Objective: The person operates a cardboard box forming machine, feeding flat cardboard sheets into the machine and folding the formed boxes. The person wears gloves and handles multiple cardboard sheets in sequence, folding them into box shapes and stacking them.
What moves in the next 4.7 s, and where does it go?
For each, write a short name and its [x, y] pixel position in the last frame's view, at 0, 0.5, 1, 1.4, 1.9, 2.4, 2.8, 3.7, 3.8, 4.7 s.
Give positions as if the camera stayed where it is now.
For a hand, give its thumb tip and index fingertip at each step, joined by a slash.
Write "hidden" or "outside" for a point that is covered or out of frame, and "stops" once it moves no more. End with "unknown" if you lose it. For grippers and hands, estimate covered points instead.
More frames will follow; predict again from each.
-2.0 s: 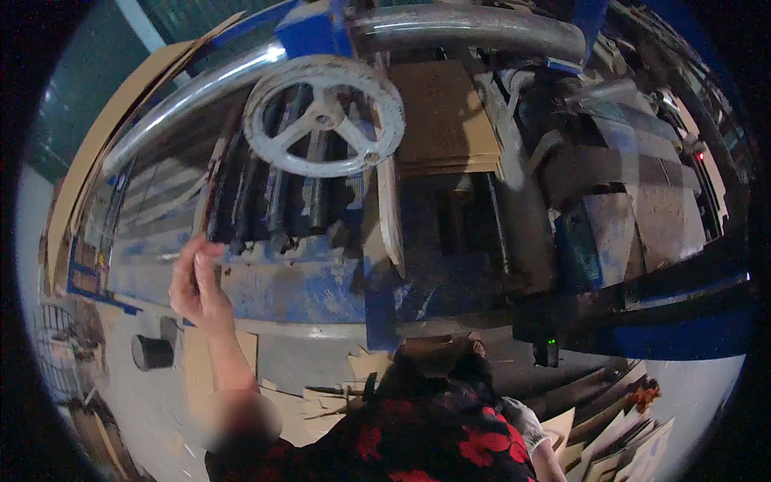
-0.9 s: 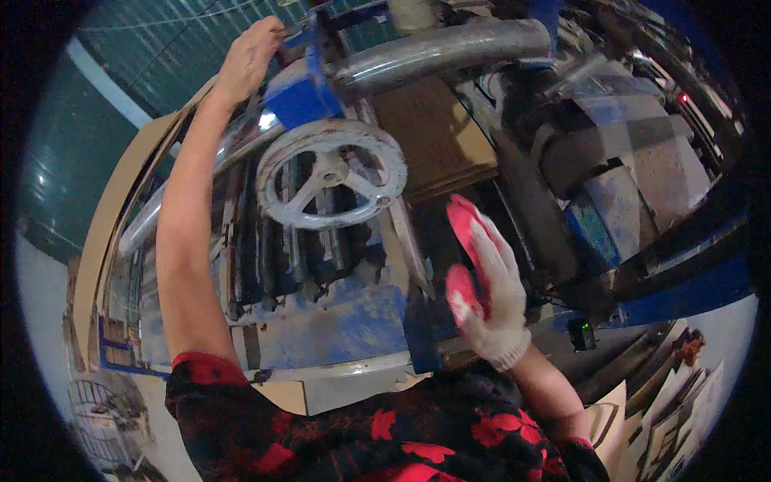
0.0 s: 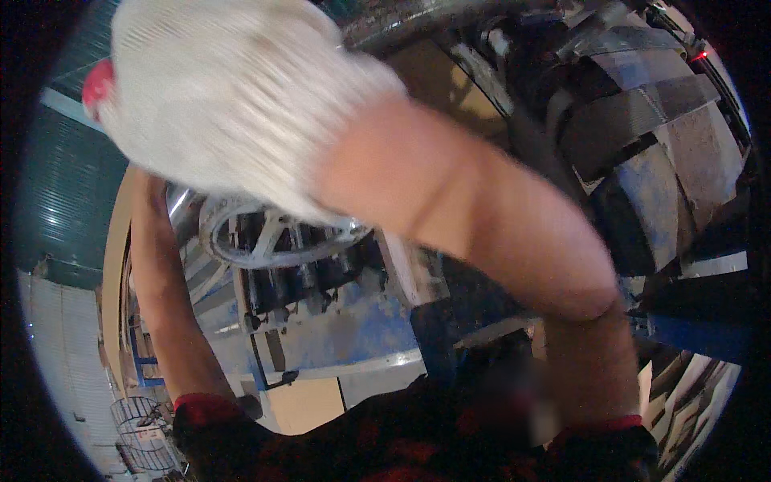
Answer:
grey metal handwheel: [279, 224] [279, 224] [279, 224] [250, 236] [214, 220] [197, 215] [194, 221] [233, 230] [227, 230] [292, 214]
metal T-bar handle: hidden hidden [167, 83] [177, 66] stops
left hand: [169, 73]/[189, 66] [184, 67]/[188, 67] [124, 169]/[139, 147] [195, 278]/[218, 242] [213, 289]/[191, 264] [220, 291]/[205, 264] [226, 293]/[217, 261] [226, 276]/[238, 232] [227, 282]/[239, 230] [111, 180]/[110, 147]
right hand: [135, 90]/[153, 49] [179, 93]/[176, 82] [243, 48]/[246, 9] [279, 210]/[280, 150] [272, 230]/[273, 165] [270, 205]/[274, 166] [273, 211]/[272, 171] [285, 220]/[258, 154] [283, 222]/[256, 157] outside

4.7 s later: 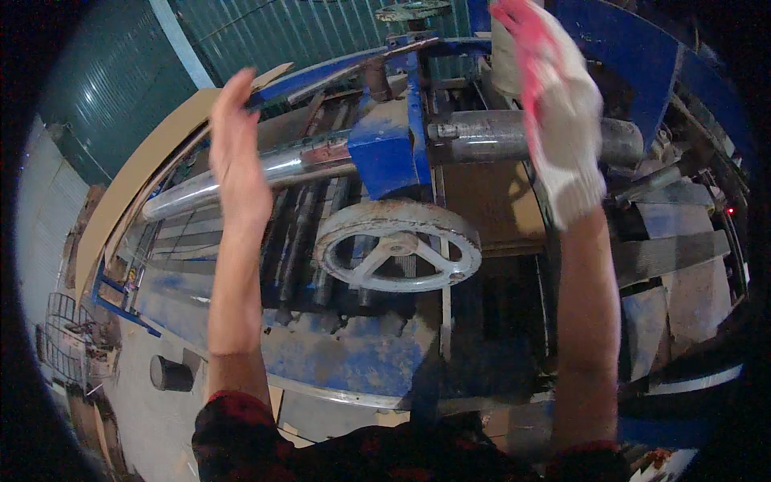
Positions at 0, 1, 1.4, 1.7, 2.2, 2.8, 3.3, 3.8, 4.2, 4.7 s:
left hand: [242, 110]/[245, 77] [327, 19]/[343, 21] [334, 4]/[352, 11] [329, 4]/[351, 12] outside/[344, 7] unknown
right hand: [529, 44]/[527, 9] [372, 52]/[395, 56] [365, 56]/[381, 54] [355, 57]/[367, 50] outside outside unknown

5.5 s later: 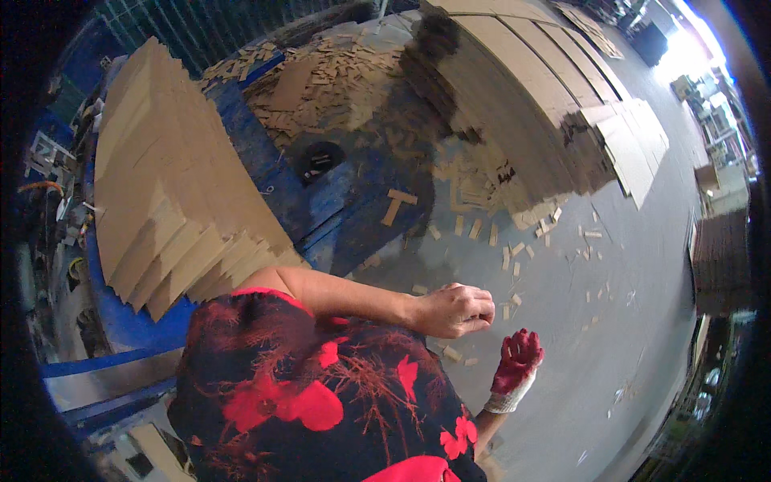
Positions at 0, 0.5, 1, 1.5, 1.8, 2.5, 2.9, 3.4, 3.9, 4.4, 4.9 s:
slotted cardboard sheet: [118, 151] [118, 151] [118, 151] [118, 151] [121, 126] [125, 131] [127, 124] [125, 113] [127, 108] [125, 101] [91, 152]
left hand: [486, 329]/[485, 323] [480, 142]/[476, 143] [371, 83]/[369, 83] [221, 170]/[215, 182] [173, 269]/[181, 305] [184, 260]/[209, 300] [173, 225]/[196, 264] [163, 203]/[167, 224] [161, 182]/[161, 201] [169, 135]/[137, 141] [116, 190]/[97, 194]
right hand: [543, 352]/[536, 332] [518, 115]/[506, 112] [436, 58]/[430, 62] [292, 24]/[288, 29] [197, 31]/[195, 38] [149, 79]/[149, 78] [157, 62]/[156, 61] [157, 53]/[160, 54] [161, 42]/[159, 36] [164, 57]/[154, 68] [120, 111]/[112, 125]

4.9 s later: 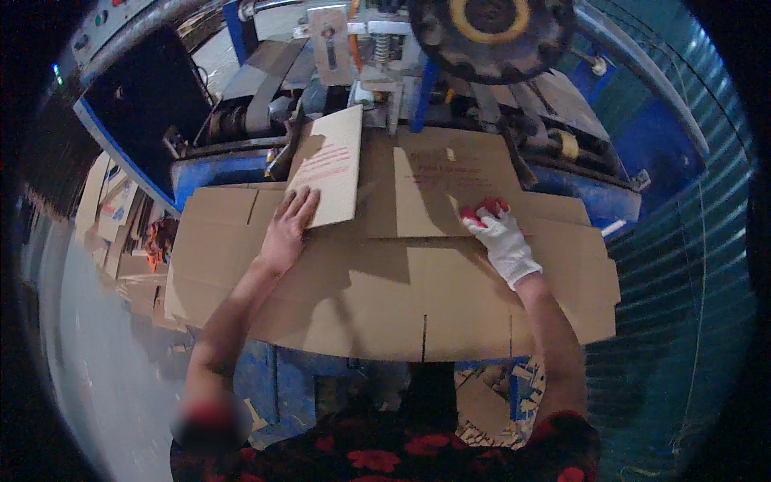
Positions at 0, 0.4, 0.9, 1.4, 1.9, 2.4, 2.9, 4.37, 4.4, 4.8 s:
slotted cardboard sheet: [398, 181] [389, 140] hidden hidden hidden hidden hidden hidden hidden hidden
slotted cardboard sheet: [392, 289] [392, 289] [352, 282] [391, 316] [395, 223] [398, 128] hidden hidden hidden hidden
slotted cardboard sheet: hidden hidden hidden [382, 196] [382, 196] [382, 196] [390, 275] [402, 132] [431, 125] hidden
left hand: [306, 224]/[315, 189] [319, 160]/[321, 137] [194, 281]/[176, 269] [178, 320]/[166, 307] [302, 266]/[316, 234] [322, 149]/[324, 123] [190, 295]/[176, 286] [324, 159]/[333, 132] [328, 155]/[334, 128] [201, 273]/[178, 255]
right hand: [488, 235]/[467, 218] [481, 167]/[463, 151] [514, 300]/[522, 271] [558, 373]/[570, 357] [508, 276]/[495, 249] [490, 163]/[489, 146] [523, 316]/[541, 290] [486, 174]/[471, 149] [484, 170]/[472, 146] [534, 292]/[551, 263]

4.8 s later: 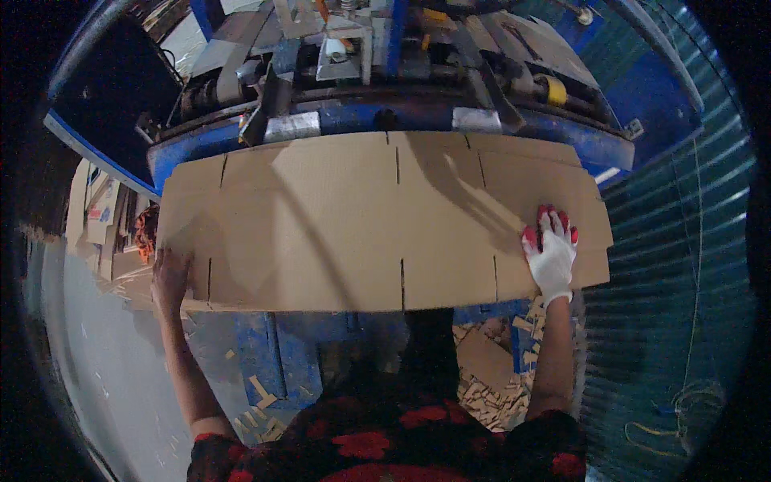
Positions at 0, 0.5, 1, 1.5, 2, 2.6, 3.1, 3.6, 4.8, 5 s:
slotted cardboard sheet: [379, 227] [379, 258] [372, 191] [377, 106] hidden hidden hidden hidden hidden hidden
slotted cardboard sheet: hidden [367, 148] [367, 148] [367, 148] [345, 218] [379, 258] [377, 171] [375, 96] hidden hidden
slotted cardboard sheet: hidden hidden hidden hidden hidden [361, 151] [361, 151] [361, 151] [366, 246] [366, 227]
left hand: [188, 254]/[163, 240] [179, 299]/[148, 276] [280, 251]/[290, 216] [301, 134]/[310, 100] [189, 240]/[178, 235] [182, 304]/[165, 285] [282, 229]/[287, 192] [299, 118]/[303, 90] [231, 307]/[208, 271] [272, 280]/[272, 242]
right hand: [529, 238]/[545, 208] [571, 311]/[587, 299] [483, 237]/[459, 218] [466, 127]/[437, 104] [517, 201]/[525, 174] [569, 303]/[586, 290] [490, 224]/[461, 200] [472, 124]/[441, 98] [530, 310]/[541, 293] [482, 258]/[466, 243]

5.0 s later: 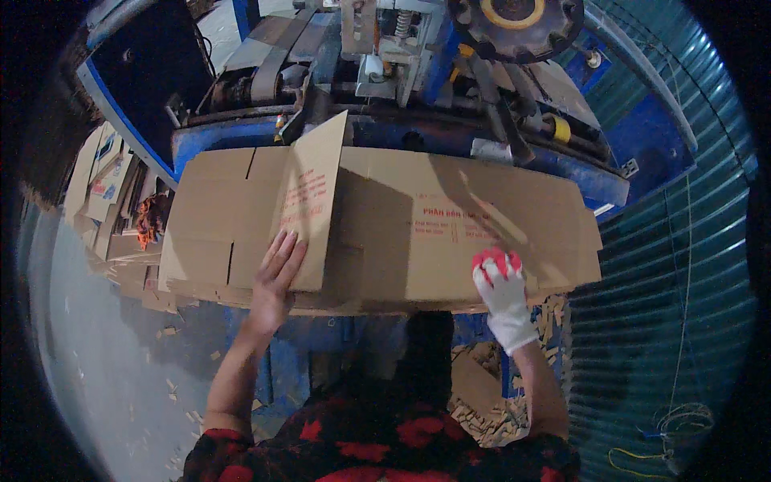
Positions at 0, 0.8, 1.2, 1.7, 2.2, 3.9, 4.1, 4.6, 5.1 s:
slotted cardboard sheet: [392, 235] [405, 114] hidden hidden hidden hidden hidden hidden hidden
slotted cardboard sheet: [223, 217] [223, 217] [361, 221] [396, 261] [397, 255] hidden hidden hidden hidden
slotted cardboard sheet: hidden hidden hidden [391, 161] [391, 161] [389, 254] [387, 255] [393, 215] [404, 146]
left hand: [292, 276]/[301, 238] [335, 123]/[342, 98] [205, 224]/[197, 219] [184, 269]/[164, 267] [278, 290]/[283, 253] [179, 272]/[161, 274] [173, 272]/[158, 259] [298, 260]/[312, 224] [328, 175]/[335, 142]
right hand: [490, 275]/[478, 259] [485, 139]/[466, 119] [520, 207]/[525, 181] [564, 320]/[575, 308] [482, 308]/[456, 276] [563, 309]/[574, 304] [568, 313]/[581, 304] [490, 257]/[464, 233] [486, 188]/[460, 164]

